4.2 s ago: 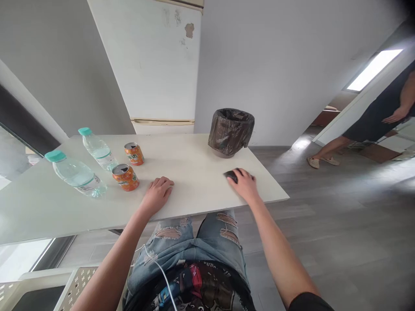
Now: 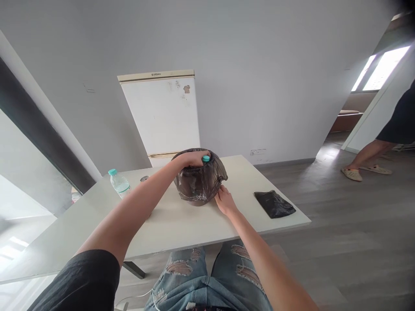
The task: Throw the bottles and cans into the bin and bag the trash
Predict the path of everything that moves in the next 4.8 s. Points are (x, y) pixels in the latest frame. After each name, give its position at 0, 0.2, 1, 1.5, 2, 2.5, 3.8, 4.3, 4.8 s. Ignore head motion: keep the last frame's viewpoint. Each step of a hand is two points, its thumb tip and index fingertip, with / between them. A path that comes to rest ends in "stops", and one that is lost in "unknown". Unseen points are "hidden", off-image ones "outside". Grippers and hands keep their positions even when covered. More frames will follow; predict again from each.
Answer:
clear bottle with teal cap: (121, 184) (121, 184) (121, 184) (121, 184) (133, 146) (199, 161) stops
orange soda can: (140, 208) (140, 208) (140, 208) (140, 208) (140, 208) hidden (180, 154) (187, 165) (187, 165)
left hand: (201, 168)/(209, 162) (199, 167)/(207, 165) (196, 168)/(202, 165) (122, 155)/(116, 153) (125, 135)/(130, 136) (204, 153)/(205, 153) (183, 153)/(181, 140) (183, 149)/(181, 148) (152, 185)/(151, 176)

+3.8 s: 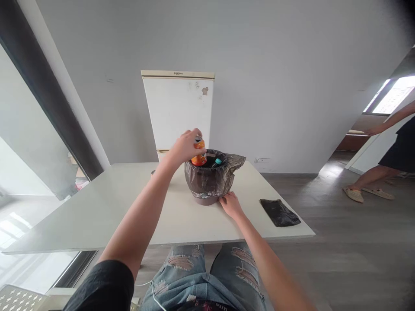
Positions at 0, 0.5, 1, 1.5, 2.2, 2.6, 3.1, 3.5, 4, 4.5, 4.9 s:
black trash bag with loose flap: (210, 175) (210, 175) (210, 175) (210, 175) (210, 175) (210, 175) (210, 175) (210, 170) (210, 157) (210, 157) (213, 150)
orange soda can: (198, 152) (200, 164) (200, 164) hidden hidden hidden hidden hidden hidden hidden hidden
orange soda can: (154, 173) (157, 176) (160, 178) (202, 153) (200, 164) (200, 164) (200, 164) (200, 164) hidden hidden hidden
left hand: (203, 151)/(202, 139) (200, 148)/(197, 147) (162, 179)/(162, 170) (198, 144)/(194, 138) (180, 181)/(189, 188) (191, 186)/(189, 189) (192, 181)/(188, 187) (186, 176)/(186, 181) (166, 140)/(166, 144) (169, 157)/(174, 154) (178, 131)/(186, 134)
right hand: (221, 197)/(220, 201) (221, 197)/(220, 201) (221, 197)/(220, 201) (222, 198)/(220, 201) (227, 191)/(223, 195) (242, 178)/(233, 182) (239, 148)/(240, 151) (244, 145)/(238, 145) (260, 136)/(259, 140) (259, 154)/(254, 155) (249, 142)/(248, 143)

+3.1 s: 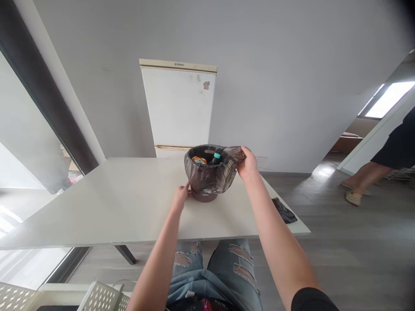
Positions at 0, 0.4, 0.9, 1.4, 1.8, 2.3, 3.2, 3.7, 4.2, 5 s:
black trash bag with loose flap: (210, 171) (210, 166) (211, 152) (211, 153) (215, 146) (217, 153) (217, 154) (217, 156) (217, 158) (212, 156)
left hand: (191, 177)/(186, 183) (185, 171)/(185, 177) (165, 133)/(165, 137) (168, 151)/(173, 149) (178, 125)/(187, 128) (211, 139)/(216, 137) (223, 147)/(220, 145) (220, 147)/(215, 152) (224, 146)/(214, 154) (213, 142)/(211, 136)
right hand: (241, 145)/(241, 148) (246, 142)/(240, 141) (263, 133)/(262, 137) (261, 151)/(255, 152) (252, 138)/(250, 140) (230, 138)/(228, 137) (220, 137)/(223, 140) (222, 145)/(227, 145) (218, 146)/(221, 153) (215, 158)/(216, 154)

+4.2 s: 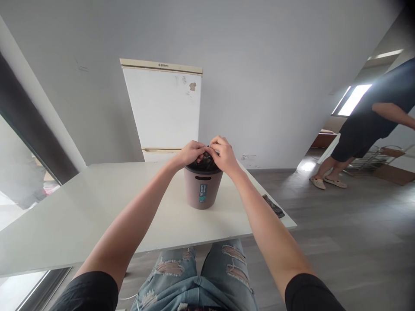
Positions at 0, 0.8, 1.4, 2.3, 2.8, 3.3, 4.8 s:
mauve plastic waste bin: (202, 183) (202, 183) (204, 180) (197, 174) stops
black trash bag with loose flap: (204, 162) (200, 160) (224, 127) (240, 196) (233, 200) stops
spare black trash bag: (274, 206) (274, 206) (274, 206) (274, 206) (297, 212) (218, 223) (177, 248)
left hand: (211, 149)/(201, 158) (200, 145)/(198, 139) (202, 181)/(182, 157) (175, 207)/(173, 211) (177, 208)/(175, 212) (204, 224)/(204, 215) (183, 203)/(181, 209)
right hand: (205, 149)/(209, 156) (204, 161)/(204, 157) (258, 99)/(249, 103) (262, 185)/(261, 189) (295, 224)/(293, 228) (233, 218)/(221, 220) (190, 280)/(193, 269)

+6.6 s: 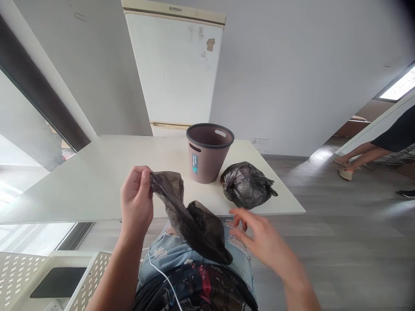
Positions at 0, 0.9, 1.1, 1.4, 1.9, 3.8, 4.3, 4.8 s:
spare black trash bag: (193, 220) (222, 220) (219, 205) (226, 208) (231, 202) (249, 187) (214, 182) (198, 172)
left hand: (151, 171)/(154, 179) (178, 196)/(190, 182) (178, 192)/(183, 183) (172, 185)/(175, 175) (165, 193)/(174, 201) (216, 241)/(234, 234) (186, 205)/(176, 176) (172, 187)/(159, 163)
right hand: (228, 236)/(226, 224) (244, 204)/(241, 194) (265, 196)/(258, 193) (292, 184)/(302, 198) (311, 186)/(307, 186) unknown

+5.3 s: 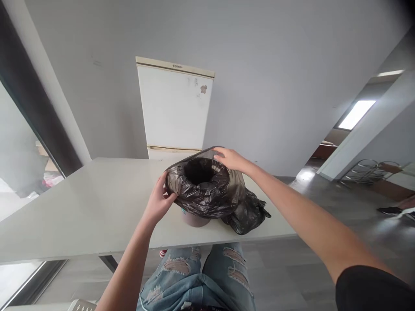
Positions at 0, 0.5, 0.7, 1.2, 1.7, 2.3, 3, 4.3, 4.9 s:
mauve plastic waste bin: (198, 197) (198, 197) (198, 197) (198, 197) (199, 191) (198, 184) (225, 163) (228, 167) (228, 167)
black trash bag with loose flap: (248, 213) (248, 213) (248, 213) (248, 213) (248, 213) (248, 213) (248, 213) (188, 176) (189, 179)
spare black trash bag: (204, 183) (205, 187) (202, 187) (196, 191) (200, 189) (200, 180) (226, 162) (228, 166) (228, 166)
left hand: (175, 193)/(169, 171) (181, 203)/(179, 190) (174, 196)/(175, 193) (153, 203)/(154, 192) (167, 204)/(168, 200) (188, 203)/(179, 188) (215, 178)/(209, 166) (180, 190)/(183, 183) (184, 195)/(187, 191)
right hand: (214, 156)/(210, 153) (229, 165)/(228, 167) (231, 189)/(229, 193) (227, 204)/(228, 198) (206, 209)/(219, 187) (202, 200)/(219, 180) (269, 209)/(269, 203) (201, 190)/(195, 185) (202, 187)/(199, 187)

